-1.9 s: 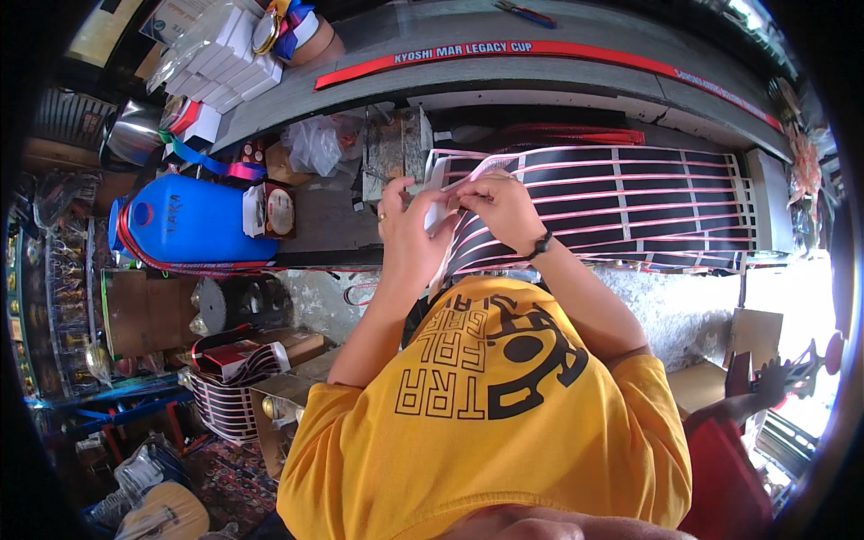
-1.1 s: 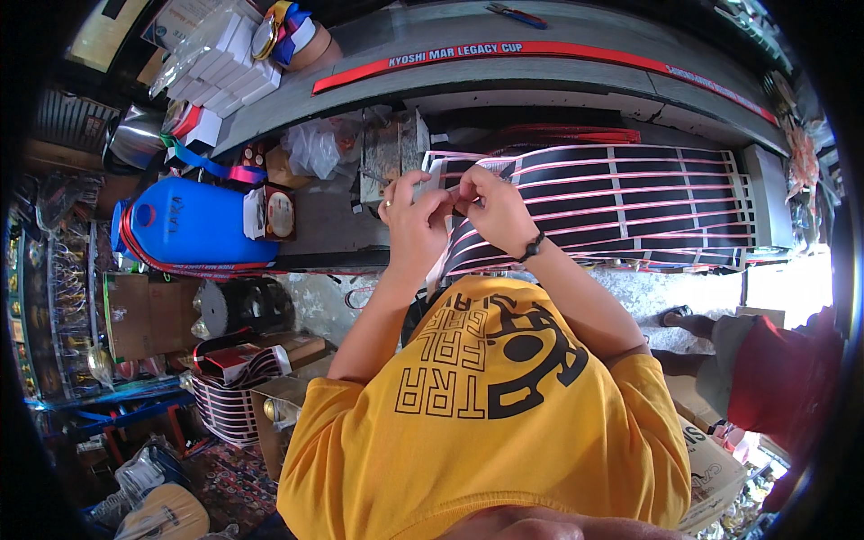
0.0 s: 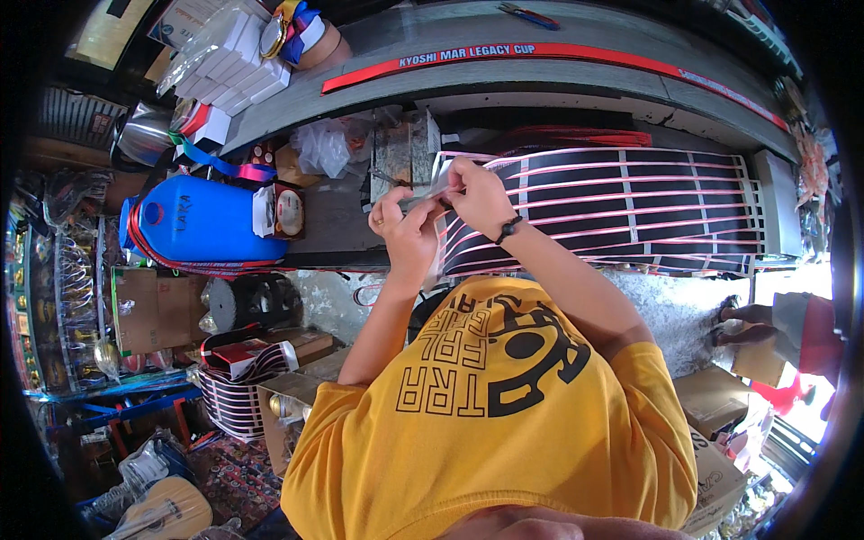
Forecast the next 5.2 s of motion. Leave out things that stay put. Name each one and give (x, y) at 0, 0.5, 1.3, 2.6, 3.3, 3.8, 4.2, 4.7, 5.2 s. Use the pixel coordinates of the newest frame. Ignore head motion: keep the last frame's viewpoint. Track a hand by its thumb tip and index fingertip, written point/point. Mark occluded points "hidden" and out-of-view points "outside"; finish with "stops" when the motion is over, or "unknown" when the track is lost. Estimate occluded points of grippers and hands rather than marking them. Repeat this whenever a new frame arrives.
gray metal box-shaped ribbon cutter: (404, 153) (404, 153) (404, 153) (404, 153) (394, 176) (351, 194) stops
left hand: (433, 211)/(434, 206) (421, 224)/(427, 219) (419, 224)/(423, 219) (439, 205)/(366, 188) (429, 219)/(354, 211) (380, 230)/(316, 231) (376, 231)/(335, 223) (417, 195)/(420, 177) (418, 193)/(422, 164)
right hand: (449, 193)/(457, 181) (443, 189)/(449, 180) (444, 225)/(439, 209) (492, 219)/(495, 210) (489, 220)/(495, 212) (485, 218)/(491, 210) (440, 196)/(444, 191) stops

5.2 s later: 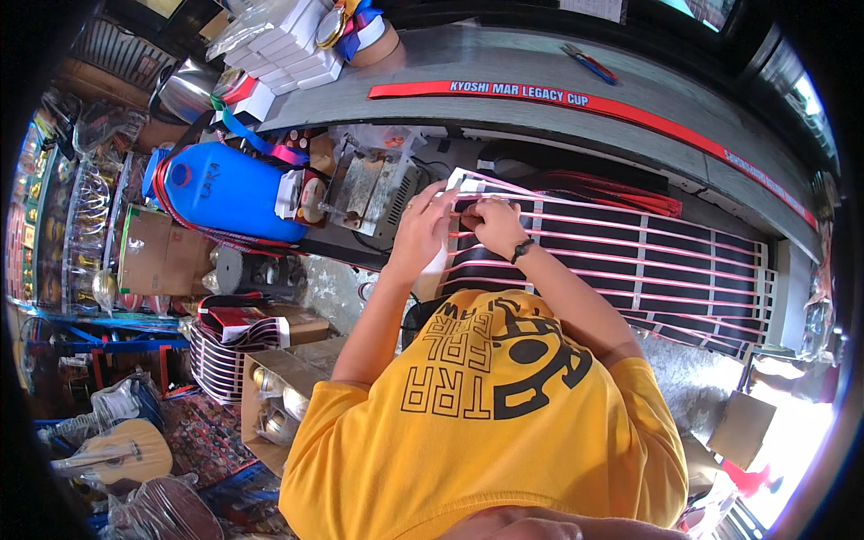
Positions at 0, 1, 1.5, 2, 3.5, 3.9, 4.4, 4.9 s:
translucent tape strip with red marks: hidden hidden (443, 235) (439, 242) (428, 245) (424, 255) (424, 256) (423, 269)
left hand: (442, 215)/(453, 189) (441, 214)/(459, 191) (438, 227)/(443, 218) (418, 255)/(429, 243) (411, 262)/(416, 257) (397, 273)/(404, 266) (400, 267)/(407, 260) (396, 288)/(401, 281)
right hand: (467, 221)/(467, 220) (465, 220)/(467, 220) (454, 218)/(461, 219) (474, 204)/(475, 207) (442, 235)/(449, 235) (444, 235)/(449, 235) (440, 266)/(448, 253) (445, 253)/(450, 245)

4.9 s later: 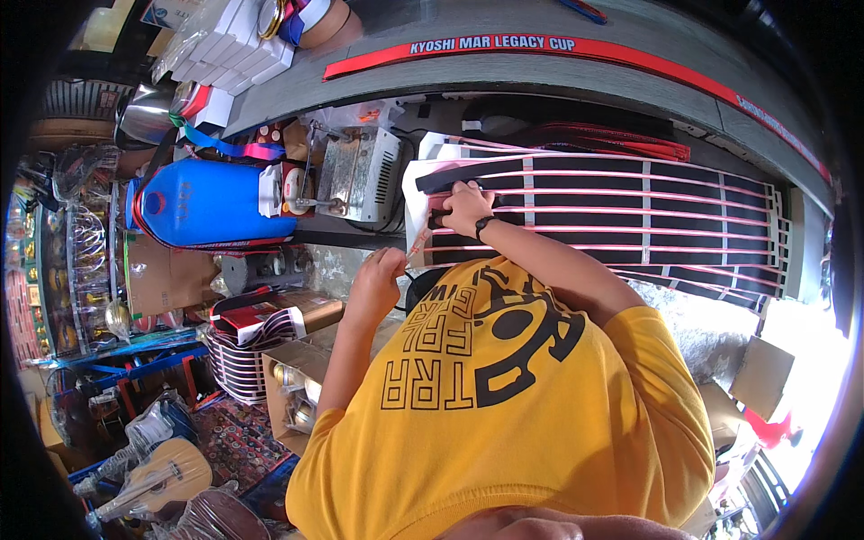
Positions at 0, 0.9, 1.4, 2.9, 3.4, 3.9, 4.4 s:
translucent tape strip with red marks: (417, 247) (412, 264) (404, 299) (414, 304) (409, 298) hidden hidden
left hand: (392, 270)/(396, 264) (381, 296)/(384, 293) (366, 342)/(368, 337) (385, 349)/(385, 349) (367, 353)/(364, 341) (362, 319)/(350, 310) (507, 179)/(514, 163)
right hand: (442, 223)/(446, 214) (445, 235)/(455, 212) (443, 236)/(454, 214) (448, 247)/(453, 245) (446, 248)/(452, 246) (454, 236)/(455, 226) (534, 177)/(541, 154)

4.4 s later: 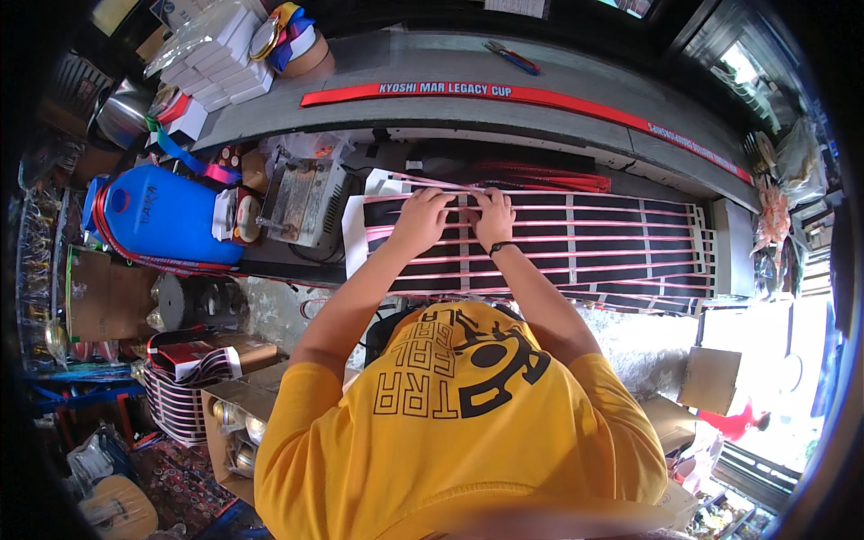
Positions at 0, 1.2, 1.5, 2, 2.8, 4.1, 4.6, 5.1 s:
left hand: (444, 212)/(451, 198) (459, 201)/(460, 201) (462, 186)/(465, 183) (466, 216)/(458, 214) (472, 211)/(460, 218) (465, 212)/(462, 212) (463, 217)/(459, 217) (460, 226)/(455, 229)
right hand: (468, 213)/(475, 193) (464, 217)/(468, 215) (478, 215)/(478, 209) (479, 208)/(478, 202) (480, 218)/(477, 212) (472, 206)/(474, 204) stops

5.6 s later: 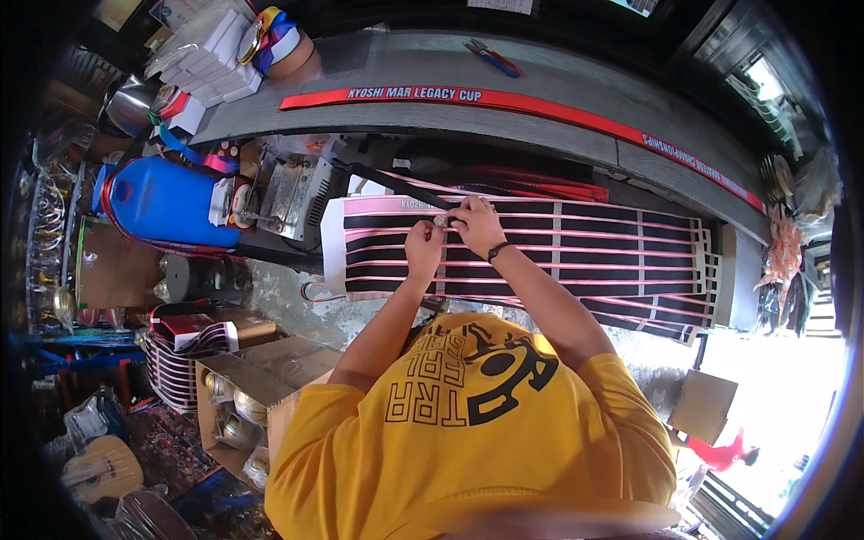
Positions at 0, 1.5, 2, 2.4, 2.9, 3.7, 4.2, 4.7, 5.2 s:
translucent tape strip with red marks: (441, 240) (435, 254) (433, 265) (432, 269) (433, 284) (428, 301) (424, 321) (423, 325) (424, 338)
left hand: (437, 227)/(436, 229) (431, 267)/(431, 272) (428, 280)/(429, 284) (426, 286)/(426, 291) (424, 305)/(424, 310) (412, 327)/(413, 332) (407, 356)/(404, 359) (405, 361)/(403, 366) (405, 390)/(402, 392)
right hand: (457, 221)/(454, 218) (448, 231)/(450, 232) (445, 222)/(450, 218) (449, 250)/(454, 239) (453, 250)/(447, 246) (453, 270)/(451, 267) (449, 262)/(450, 259) (450, 284)/(450, 281) (451, 279)/(451, 277)

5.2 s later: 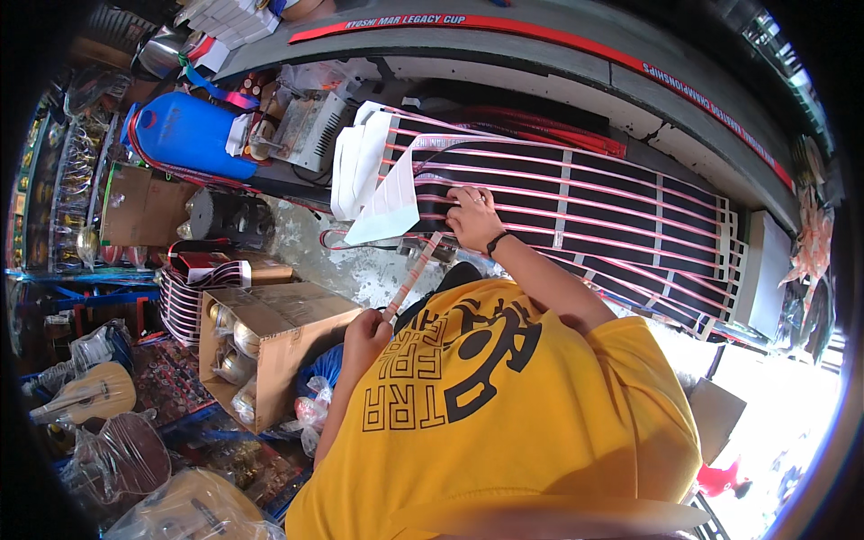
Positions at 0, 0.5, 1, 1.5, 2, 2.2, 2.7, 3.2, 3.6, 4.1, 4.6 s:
paper sheet with black and pink lanyard strips: (537, 197) (539, 198) (560, 204) (561, 196) (564, 204) (564, 203) (567, 207) (568, 208) (567, 208) (568, 210) (573, 213)
left hand: (385, 325)/(383, 328) (400, 326)/(402, 331) (372, 335)/(373, 328) (479, 228)/(479, 218) (547, 160)/(549, 142) (546, 161)/(547, 154) (550, 160)/(547, 161) (556, 162)/(552, 158) (555, 162)/(551, 159) (557, 165)/(550, 160) (566, 166)/(566, 162)
right hand: (451, 220)/(452, 219) (450, 221)/(454, 216) (472, 197)/(475, 191) (564, 165)/(576, 146) (567, 174)/(577, 157) (564, 173)/(573, 158) (562, 169)/(574, 161) (562, 167)/(572, 167) (565, 166)/(570, 170) (568, 171)/(573, 173) (576, 176)/(573, 169)

